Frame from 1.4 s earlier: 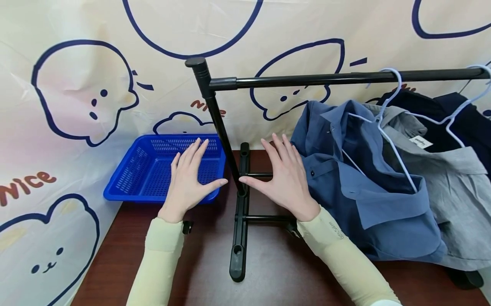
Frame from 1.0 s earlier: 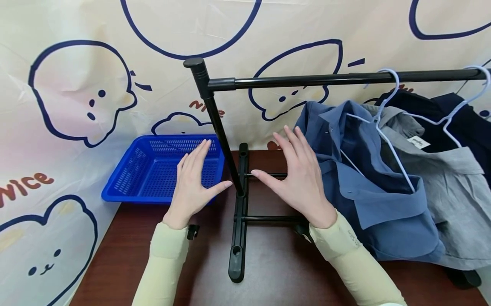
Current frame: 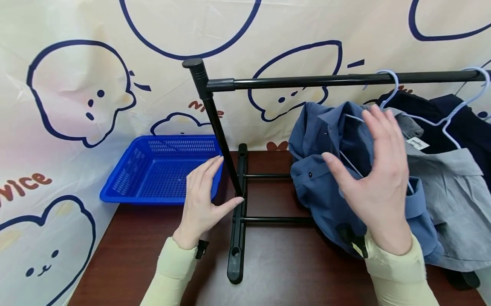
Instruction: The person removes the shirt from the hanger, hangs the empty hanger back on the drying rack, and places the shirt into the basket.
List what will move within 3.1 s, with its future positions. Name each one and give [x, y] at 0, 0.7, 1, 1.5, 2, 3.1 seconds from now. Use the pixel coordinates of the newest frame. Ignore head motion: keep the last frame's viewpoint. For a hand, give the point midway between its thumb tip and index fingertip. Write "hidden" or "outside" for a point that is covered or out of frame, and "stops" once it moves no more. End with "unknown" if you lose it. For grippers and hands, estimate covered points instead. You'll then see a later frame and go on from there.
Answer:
blue button-up shirt: [341, 189] [341, 189] [348, 186] [341, 184] [333, 173] [317, 180]
light blue clothes hanger: [367, 129] [367, 129] [370, 135] [365, 133] [372, 123] [365, 154]
left hand: [227, 179] [236, 184] [244, 185] [252, 185] stops
right hand: [342, 132] [396, 145] [390, 156] [385, 156] [398, 147] [395, 172]

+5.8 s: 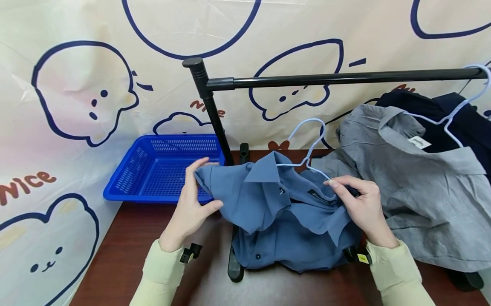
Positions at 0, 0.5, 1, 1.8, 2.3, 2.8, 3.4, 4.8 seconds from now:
light blue clothes hanger: [304, 175] [286, 187] [277, 186] [273, 181] [270, 178] [265, 178] [257, 179] [249, 176]
left hand: [211, 179] [238, 186] [234, 187] [234, 183] [232, 178] [238, 176] [247, 173] [238, 172]
right hand: [326, 185] [315, 189] [320, 183] [330, 185] [328, 183] [324, 182] [318, 185] [338, 179]

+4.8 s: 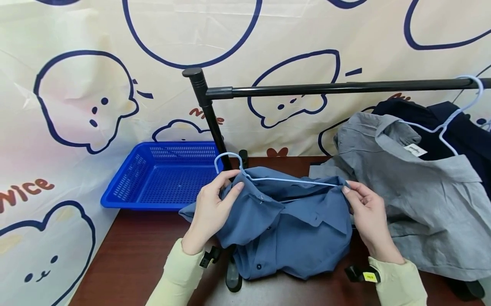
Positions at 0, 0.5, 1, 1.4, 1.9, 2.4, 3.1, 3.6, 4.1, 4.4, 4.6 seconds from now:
blue button-up shirt: [282, 225] [280, 226] [276, 231] [271, 233] [272, 234] [277, 234] stops
light blue clothes hanger: [247, 183] [244, 182] [249, 184] [254, 187] [261, 191] [257, 190] [260, 191] [262, 191] [282, 190] [287, 192] [295, 197]
left hand: [236, 179] [237, 180] [244, 184] [249, 186] [252, 190] [248, 189] [250, 191] [250, 190] [248, 191] [252, 193] [258, 196]
right hand: [336, 186] [331, 188] [310, 200] [291, 202] [294, 202] [324, 188] [323, 186] [317, 195] [335, 193] [324, 192] [312, 192]

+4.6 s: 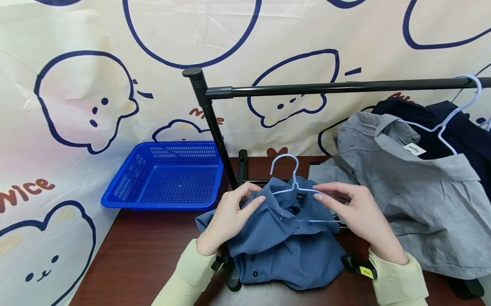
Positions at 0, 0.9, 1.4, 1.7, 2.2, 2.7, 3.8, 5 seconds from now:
light blue clothes hanger: [295, 196] [310, 205] [337, 200] [351, 198] [373, 186] [374, 185] [370, 184] [391, 140]
left hand: [258, 195] [267, 201] [257, 195] [253, 192] [259, 211] [257, 186] [274, 94] [276, 86]
right hand: [311, 192] [300, 194] [329, 186] [344, 184] [368, 171] [369, 170] [365, 169] [392, 122]

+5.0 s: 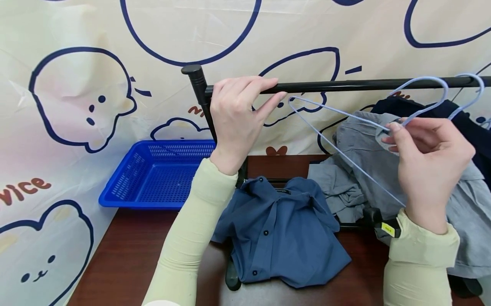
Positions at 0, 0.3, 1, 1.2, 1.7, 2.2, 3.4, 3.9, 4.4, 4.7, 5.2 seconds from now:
light blue clothes hanger: [393, 139] [401, 129] [388, 127] [386, 130] [387, 131] [389, 132] [388, 138] stops
right hand: [394, 121] [399, 110] [387, 108] [385, 112] [387, 112] [393, 107] [401, 110] [377, 119] [332, 142] [317, 159] [300, 181]

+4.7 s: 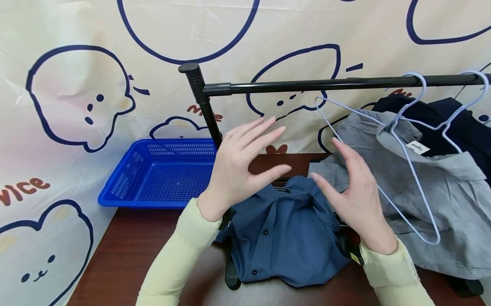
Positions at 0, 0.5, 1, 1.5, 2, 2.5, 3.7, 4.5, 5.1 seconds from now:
blue button-up shirt: [279, 232] [279, 232] [279, 232] [278, 231] [274, 231] [274, 228] [272, 217] [216, 181] [154, 154]
left hand: [281, 150] [275, 187] [273, 208] [264, 232] [258, 235] [257, 227] [254, 207] [196, 189] [139, 163]
right hand: [319, 158] [301, 180] [288, 203] [278, 221] [274, 221] [276, 221] [282, 206] [237, 204] [188, 180]

